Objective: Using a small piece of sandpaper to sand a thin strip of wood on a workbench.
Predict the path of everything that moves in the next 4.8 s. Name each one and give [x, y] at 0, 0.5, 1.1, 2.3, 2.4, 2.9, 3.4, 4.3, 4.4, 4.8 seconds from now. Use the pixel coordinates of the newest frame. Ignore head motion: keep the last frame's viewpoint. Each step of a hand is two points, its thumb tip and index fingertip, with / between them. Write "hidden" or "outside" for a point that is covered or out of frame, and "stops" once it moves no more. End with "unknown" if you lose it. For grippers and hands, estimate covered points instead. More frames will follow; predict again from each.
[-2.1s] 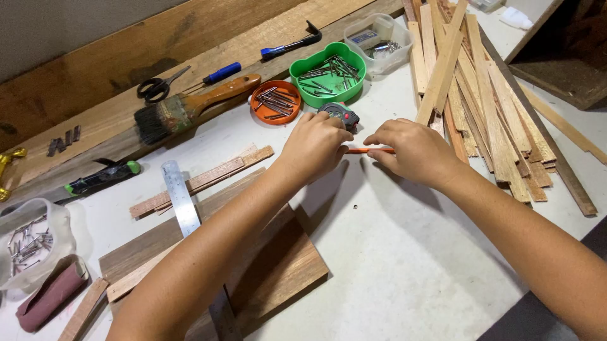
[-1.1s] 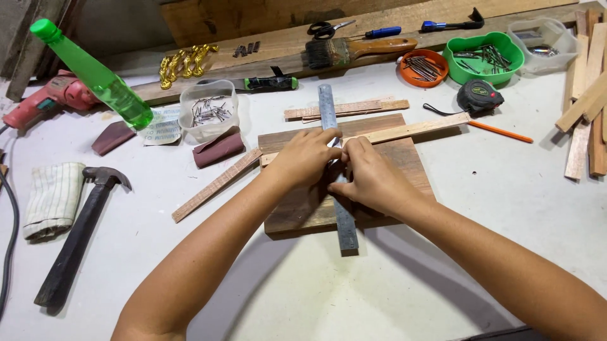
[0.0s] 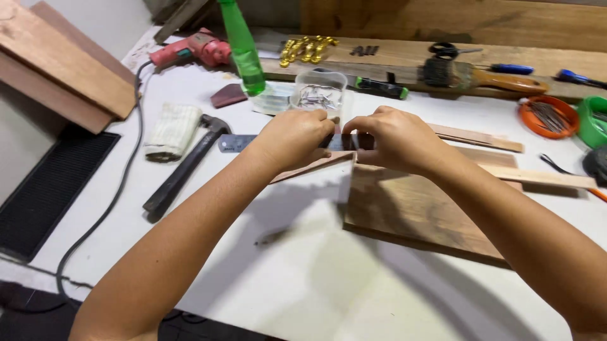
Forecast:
steel ruler: [335, 143] [243, 154] [231, 154] [222, 174] stops
short reddish wood strip: [308, 168] [308, 168] [308, 168] [415, 177] [432, 191] [455, 203] [463, 203] [472, 203] stops
long pale wood strip: [493, 172] [493, 172] [493, 172] [493, 172] [493, 172] [526, 151] [536, 140] [534, 121] [532, 120] [537, 117]
left hand: [328, 160]/[328, 135] [236, 175]/[227, 157] [226, 168]/[214, 158] [378, 154]/[380, 154] [403, 161]/[404, 161] [433, 193]/[442, 130] [439, 162]/[452, 131] [442, 157]/[455, 137] stops
right hand: [359, 158]/[348, 133] [258, 156]/[233, 146] [243, 144]/[224, 139] [420, 175]/[408, 167] [442, 188]/[428, 178] [477, 189]/[477, 177] [469, 169]/[469, 157] [461, 177]/[466, 156] [462, 178]/[468, 156] [463, 177]/[473, 154]

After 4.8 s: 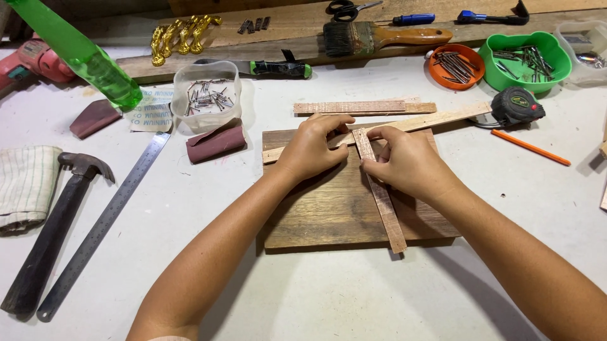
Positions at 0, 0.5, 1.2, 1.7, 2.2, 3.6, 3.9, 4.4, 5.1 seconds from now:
long pale wood strip: [379, 131] [379, 134] [378, 136] [387, 140] [413, 150] stops
short reddish wood strip: [349, 107] [349, 107] [349, 107] [349, 107] [367, 115] [335, 135] [344, 132] [341, 133] [328, 136]
left hand: [343, 146]/[352, 119] [357, 144]/[359, 133] [356, 142]/[357, 132] [360, 142]/[361, 132] [354, 114]/[358, 101] [300, 140]/[312, 128] [316, 150]/[321, 129] [312, 133]/[318, 126] [272, 153]/[286, 138]
right hand: [365, 165]/[372, 136] [367, 151]/[373, 129] [368, 142]/[362, 127] [373, 141]/[369, 128] [385, 116]/[379, 102] [356, 132]/[350, 129] [365, 123]/[355, 122] [370, 143]/[363, 128] [380, 137]/[368, 127]

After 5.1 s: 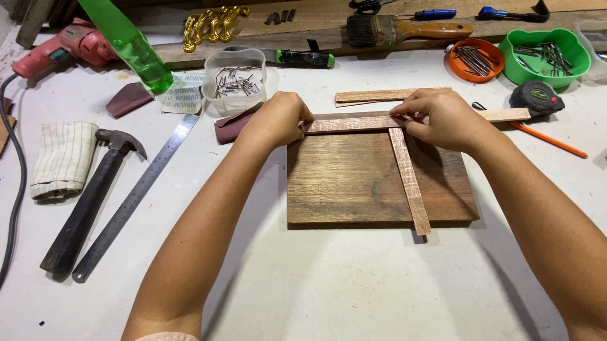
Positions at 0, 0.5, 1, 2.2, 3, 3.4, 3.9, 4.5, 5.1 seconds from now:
orange pencil: [550, 139] [550, 139] [550, 139] [532, 131] [491, 111] [421, 93] [445, 80] [412, 114] [421, 114]
short reddish wood strip: [409, 180] [409, 180] [409, 180] [409, 180] [409, 180] [409, 180] [409, 180] [426, 174] [429, 173]
left hand: [298, 136]/[312, 122] [300, 133]/[310, 121] [333, 142]/[338, 105] [483, 139]/[493, 123] [468, 109]/[472, 107] [400, 115]/[409, 71] [386, 129]/[390, 114] [384, 126]/[386, 110] [381, 125]/[384, 110]
right hand: [406, 123]/[394, 114] [422, 123]/[407, 104] [416, 130]/[405, 101] [550, 129]/[549, 129] [492, 121]/[490, 116] [429, 108]/[437, 105] [433, 106]/[428, 102] [396, 141]/[412, 119] [407, 141]/[422, 119]

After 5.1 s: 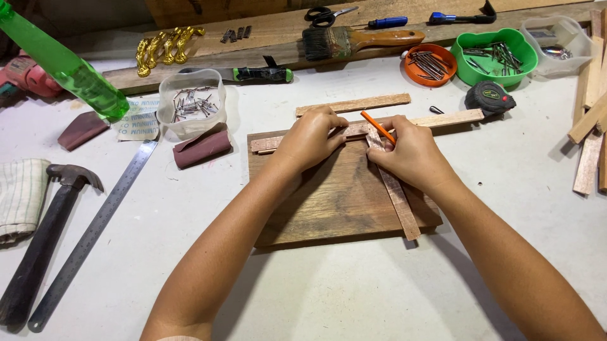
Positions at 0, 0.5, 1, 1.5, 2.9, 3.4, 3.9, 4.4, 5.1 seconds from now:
orange pencil: [378, 128] [381, 126] [382, 125] [382, 125] [389, 127] [394, 126] [388, 128] [395, 130] [393, 130]
short reddish wood strip: [393, 185] [394, 182] [399, 180] [402, 179] [402, 179] [407, 179] stops
left hand: [344, 139]/[346, 124] [344, 138]/[347, 125] [342, 137]/[349, 125] [338, 135]/[347, 127] [361, 130]/[361, 125] [364, 128]/[365, 123] [356, 130]/[360, 122] [363, 132]/[365, 122] [355, 129]/[356, 123]
right hand: [369, 154]/[382, 130] [372, 151]/[385, 130] [374, 149]/[388, 127] [374, 149]/[382, 119] [381, 149]/[390, 120] [387, 148]/[392, 119] [382, 148]/[388, 118] [386, 149]/[395, 120] [383, 147]/[393, 121]

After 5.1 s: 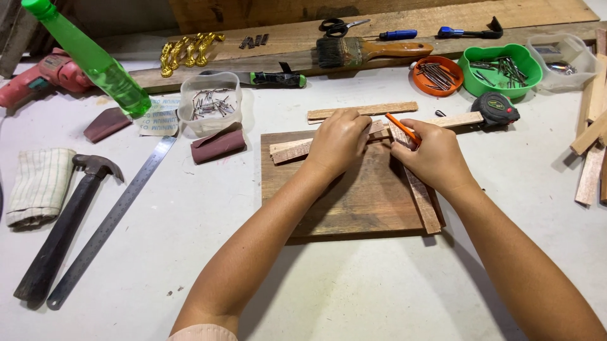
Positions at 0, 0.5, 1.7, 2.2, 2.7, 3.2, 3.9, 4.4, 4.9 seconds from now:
orange pencil: [403, 130] [386, 121] hidden hidden hidden hidden hidden hidden hidden
steel ruler: [113, 220] [113, 220] [113, 220] [113, 220] [105, 204] [109, 203] [127, 173] [304, 140] [355, 144]
short reddish wood strip: [328, 141] [321, 145] [290, 150] [290, 150] [290, 150] [290, 150] [290, 150] [290, 150] [302, 164]
left hand: [366, 128]/[367, 123] [361, 145]/[366, 135] [201, 123]/[197, 117] [95, 212]/[78, 191] [95, 220]/[83, 200] [106, 226]/[78, 199] [108, 184]/[110, 180] [258, 171]/[257, 145] [314, 172]/[305, 149]
right hand: [393, 145]/[403, 121] [383, 138]/[388, 119] [220, 122]/[214, 113] [109, 196]/[98, 194] [115, 201]/[92, 196] [115, 213]/[94, 194] [140, 168]/[144, 163] [308, 141]/[309, 134] [333, 163]/[322, 142]

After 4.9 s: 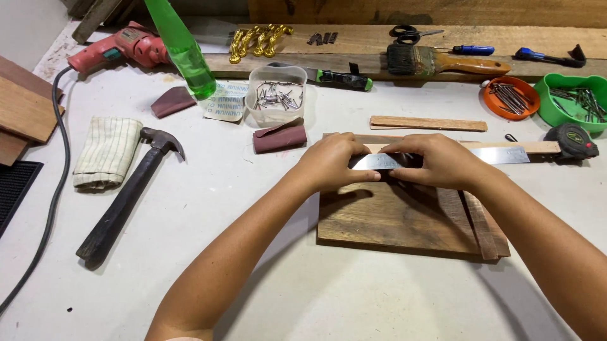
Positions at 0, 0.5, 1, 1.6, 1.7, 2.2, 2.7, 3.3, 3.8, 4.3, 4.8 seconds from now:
steel ruler: [422, 159] [432, 173] [455, 173] [463, 172] [464, 173] [465, 179] [464, 171] [461, 169] [458, 168] [428, 155] [423, 156]
short reddish wood strip: [361, 171] [372, 187] [382, 203] [392, 205] [400, 210] [408, 228] stops
left hand: [376, 182]/[368, 156] [360, 193]/[359, 175] [364, 183]/[373, 170] [358, 170]/[365, 147] [362, 170]/[374, 150] [389, 167]/[405, 156] [383, 187]/[382, 170] [381, 182]/[383, 165] [372, 179]/[373, 163] [341, 172]/[343, 149] [347, 167]/[355, 134]
right hand: [395, 176]/[384, 153] [407, 190]/[392, 163] [417, 179]/[419, 173] [427, 186]/[428, 170] [423, 189]/[427, 173] [419, 199]/[408, 175] [427, 186]/[414, 165] [424, 182]/[411, 164] [415, 181]/[401, 161] [387, 170]/[376, 150] [386, 171]/[373, 152]

